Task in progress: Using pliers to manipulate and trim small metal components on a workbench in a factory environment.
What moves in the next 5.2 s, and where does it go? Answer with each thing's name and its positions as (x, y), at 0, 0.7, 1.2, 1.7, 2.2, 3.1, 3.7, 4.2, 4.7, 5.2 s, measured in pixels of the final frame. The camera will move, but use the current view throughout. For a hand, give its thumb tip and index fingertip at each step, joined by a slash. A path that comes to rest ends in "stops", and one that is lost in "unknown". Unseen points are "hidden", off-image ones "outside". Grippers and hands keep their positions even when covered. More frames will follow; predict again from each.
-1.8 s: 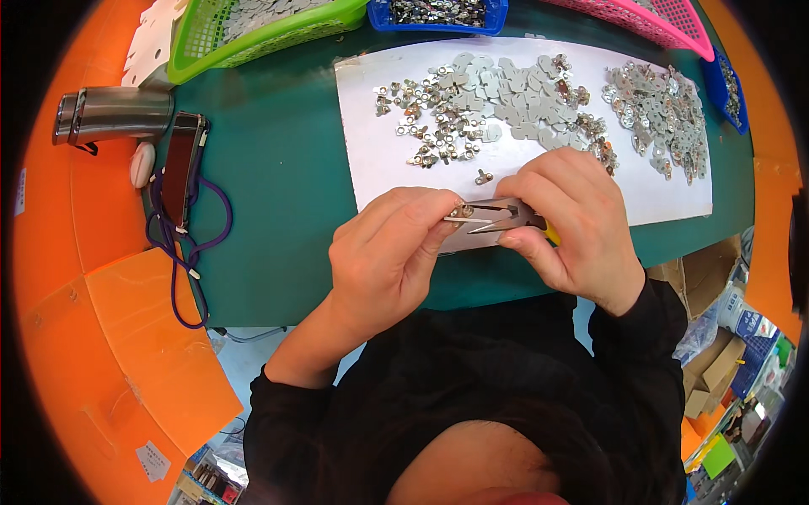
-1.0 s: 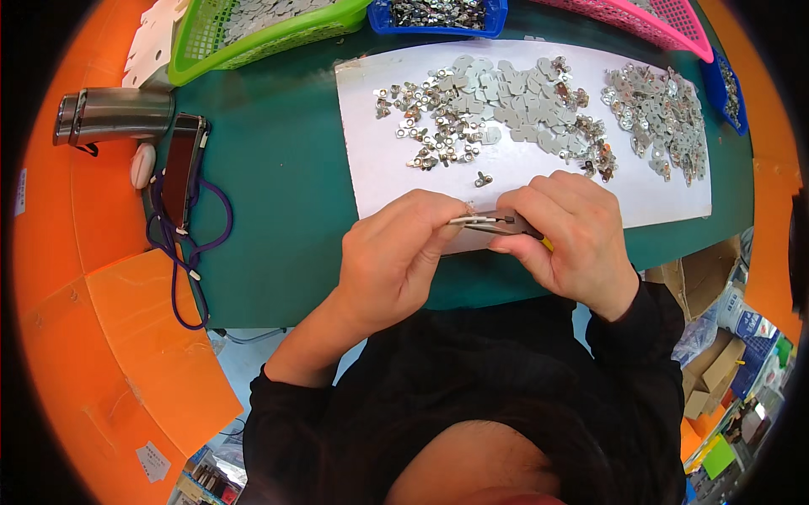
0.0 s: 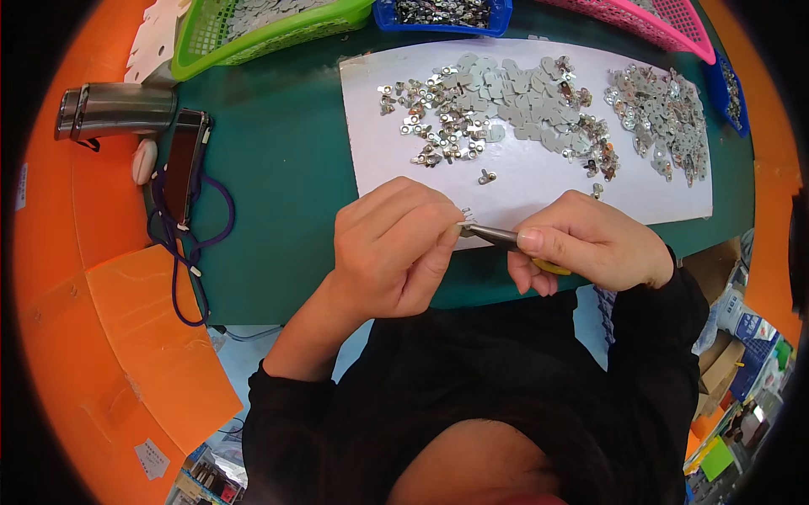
yellow-handled needle-nose pliers: (513, 240) (501, 233) (521, 227) (508, 254) (648, 211) (482, 203) (558, 207) (523, 222) (529, 253) (524, 244)
flat gray notched plate: (463, 225) (453, 215) (467, 231) (467, 261) (445, 248) (354, 185) (373, 191) (381, 192) stops
small shiny metal terminal: (487, 177) (487, 177) (487, 177) (487, 177) (487, 177) (487, 177) (487, 177) (487, 177) (500, 224) (500, 217)
small shiny metal terminal: (468, 231) (456, 219) hidden hidden hidden hidden hidden hidden hidden hidden
left hand: (451, 225)/(452, 221) (443, 207)/(437, 218) (455, 222)/(449, 230) (453, 260)/(448, 263) (444, 246)/(440, 246) (332, 182)/(349, 183) (356, 187)/(369, 188) (365, 190)/(378, 188) stops
right hand: (517, 234)/(531, 289) (505, 243)/(526, 258) (533, 245)/(565, 227) (528, 266)/(557, 241) (612, 210)/(621, 200) (494, 213)/(465, 156) (552, 210)/(531, 186) (532, 213)/(505, 184) (523, 234)/(516, 222) (534, 224)/(517, 211)

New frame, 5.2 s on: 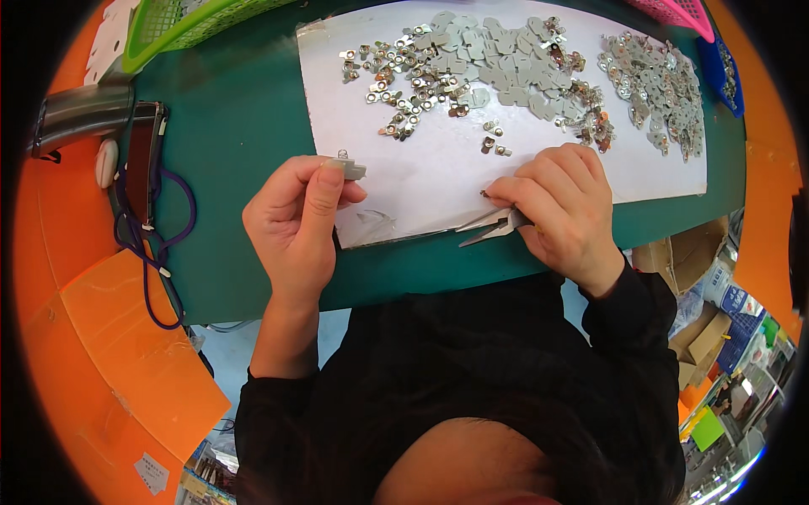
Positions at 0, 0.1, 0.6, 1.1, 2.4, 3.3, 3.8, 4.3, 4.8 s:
yellow-handled needle-nose pliers: (511, 221) (521, 211) (546, 207) (557, 235) (501, 198) (486, 185) (491, 187) (485, 219) (475, 208)
flat gray notched plate: (349, 169) (348, 169) (394, 192) (426, 183) (451, 247) (396, 213) (407, 210) (398, 191) (401, 186)
small shiny metal terminal: hidden hidden (503, 178) hidden (463, 245) (414, 205) (422, 202) (421, 200) (417, 193)
left hand: (328, 167)/(344, 166) (329, 168)/(345, 167) (374, 187)/(393, 195) (406, 179)/(428, 184) (456, 239)/(449, 217) (407, 202)/(401, 180) (413, 194)/(408, 176) (400, 197)/(413, 196) (400, 187)/(400, 187)
right hand: (521, 199)/(503, 185) (528, 196)/(507, 180) (549, 193)/(527, 168) (531, 212)/(538, 210) (471, 248)/(491, 218) (499, 176)/(481, 129) (502, 188)/(493, 151) (490, 222)/(500, 276) (474, 231)/(499, 234)

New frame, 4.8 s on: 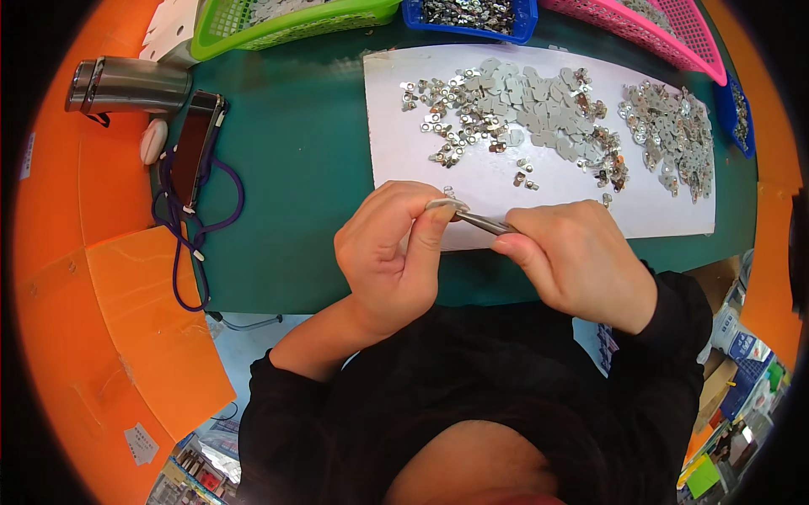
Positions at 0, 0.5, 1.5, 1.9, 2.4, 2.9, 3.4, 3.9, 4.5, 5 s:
yellow-handled needle-nose pliers: (503, 230) (500, 217) (504, 215) (503, 215) (686, 160) (576, 152) (563, 223) (534, 249) (593, 281) (589, 261)
flat gray notched plate: (445, 203) (445, 192) (451, 187) (454, 190) hidden hidden hidden hidden hidden hidden
flat gray notched plate: hidden hidden hidden hidden hidden hidden (517, 279) (428, 175) (518, 237) (516, 229)
small shiny metal terminal: (514, 220) (514, 220) (514, 220) (514, 220) (514, 220) (514, 220) (514, 220) (511, 219) (537, 235) (526, 229)
small shiny metal terminal: (458, 211) (462, 198) (468, 194) (470, 195) hidden hidden hidden hidden hidden hidden
left hand: (444, 204)/(444, 204) (451, 193)/(452, 201) (453, 186)/(457, 197) (456, 193)/(460, 202) (438, 187)/(449, 177) (474, 193)/(481, 184) (500, 264)/(527, 250) (416, 177)/(417, 163) (493, 220)/(496, 225) (502, 222)/(502, 226)
right hand: (501, 248)/(522, 254) (500, 232)/(520, 241) (501, 230)/(523, 236) (500, 231)/(521, 239) (676, 163)/(679, 185) (567, 160)/(581, 144) (526, 258)/(529, 250) (538, 230)/(533, 218) (536, 233)/(552, 226) (522, 228)/(535, 220)

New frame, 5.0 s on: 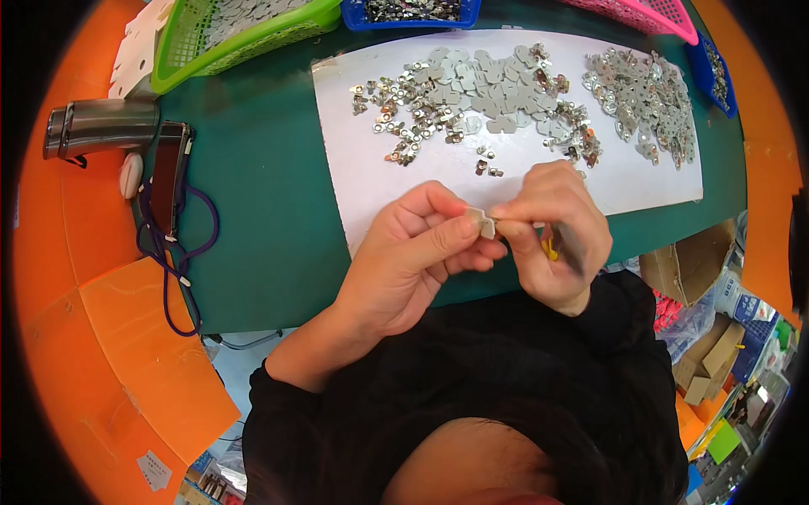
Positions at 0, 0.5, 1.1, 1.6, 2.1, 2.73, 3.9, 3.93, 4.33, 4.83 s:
yellow-handled needle-nose pliers: (565, 249) (527, 209) (509, 205) (504, 226) (501, 230) (499, 199) (485, 210) (487, 210) (545, 218) (584, 149)
flat gray notched plate: (480, 223) (423, 212) (439, 228) (419, 195) (435, 219) (415, 195) (417, 198) (419, 197) (390, 206) (442, 207)
small shiny metal terminal: (494, 221) (436, 203) (453, 223) (437, 200) (444, 220) (432, 198) (434, 202) (436, 201) (397, 211) (452, 215)
left hand: (463, 218)/(466, 221) (414, 222)/(398, 214) (425, 227)/(418, 223) (415, 205)/(400, 182) (426, 222)/(419, 203) (415, 199)/(383, 193) (425, 209)/(391, 207) (425, 210)/(392, 207) (379, 214)/(375, 201) (432, 207)/(427, 197)
right hand: (489, 221)/(500, 211) (507, 207)/(500, 162) (516, 210)/(508, 157) (504, 239)/(516, 262) (495, 218)/(525, 283) (500, 213)/(517, 210) (484, 228)/(508, 229) (483, 231)/(507, 230) (514, 223)/(535, 191) (575, 151)/(585, 135)

